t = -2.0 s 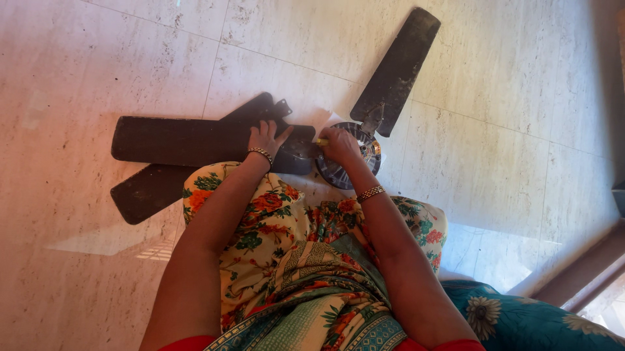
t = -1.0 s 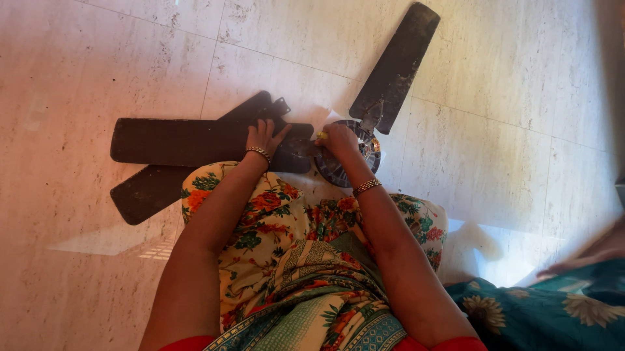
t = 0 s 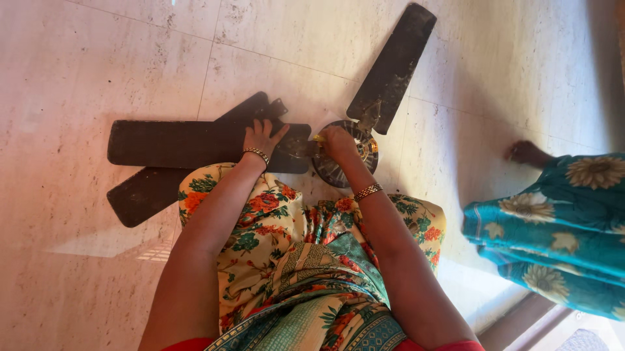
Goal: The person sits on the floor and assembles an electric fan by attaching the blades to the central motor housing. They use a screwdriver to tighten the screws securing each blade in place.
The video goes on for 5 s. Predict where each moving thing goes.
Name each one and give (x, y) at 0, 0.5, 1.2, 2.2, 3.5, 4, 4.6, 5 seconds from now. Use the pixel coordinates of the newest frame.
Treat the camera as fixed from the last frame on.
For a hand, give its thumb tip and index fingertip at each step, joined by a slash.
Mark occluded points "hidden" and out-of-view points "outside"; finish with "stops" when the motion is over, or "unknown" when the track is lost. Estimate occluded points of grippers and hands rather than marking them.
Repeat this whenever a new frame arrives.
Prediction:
yellow-handled screwdriver: (317, 138) (318, 138) (317, 143) (317, 144) (332, 145) (334, 147) (324, 146) hidden
right hand: (321, 143)/(322, 139) (321, 143)/(323, 139) (314, 147)/(318, 138) (319, 145)/(321, 138) (329, 145)/(332, 137) (324, 146)/(334, 140) (319, 140)/(337, 135) (328, 144)/(333, 143)

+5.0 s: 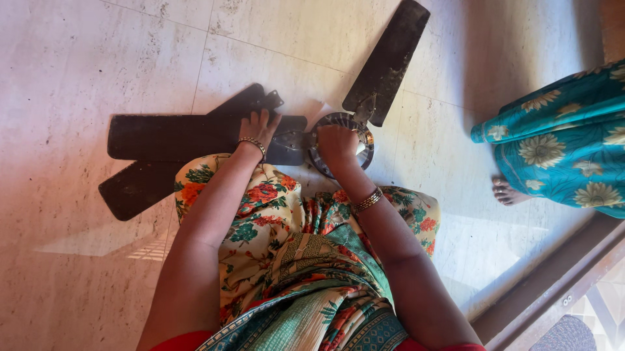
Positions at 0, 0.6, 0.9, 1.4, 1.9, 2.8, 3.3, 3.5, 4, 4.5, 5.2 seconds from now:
left hand: (262, 148)/(278, 115) (272, 149)/(274, 111) (275, 149)/(274, 111) (279, 149)/(276, 116) (289, 158)/(286, 129) (290, 147)/(288, 130) stops
right hand: (323, 138)/(328, 137) (315, 137)/(318, 130) (321, 131)/(326, 130) (315, 132)/(318, 129) (302, 138)/(302, 136) (322, 140)/(332, 137) (328, 125)/(328, 125) (326, 125)/(326, 126) (319, 126)/(322, 127) (320, 136)/(321, 125) (317, 124)/(320, 120)

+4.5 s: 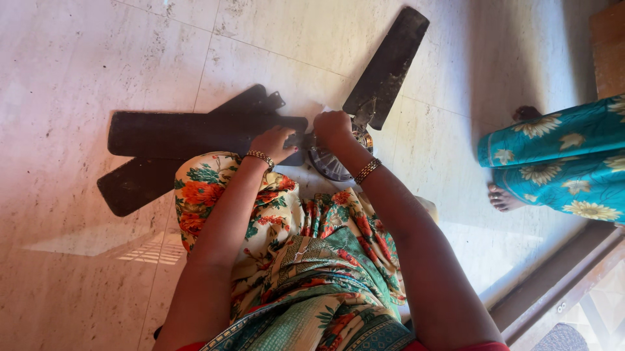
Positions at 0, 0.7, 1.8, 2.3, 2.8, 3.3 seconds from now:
right hand: (323, 137)/(324, 126) (320, 125)/(322, 121) (318, 126)/(321, 119) (315, 125)/(320, 122) (318, 123)/(321, 118) (320, 126)/(321, 123)

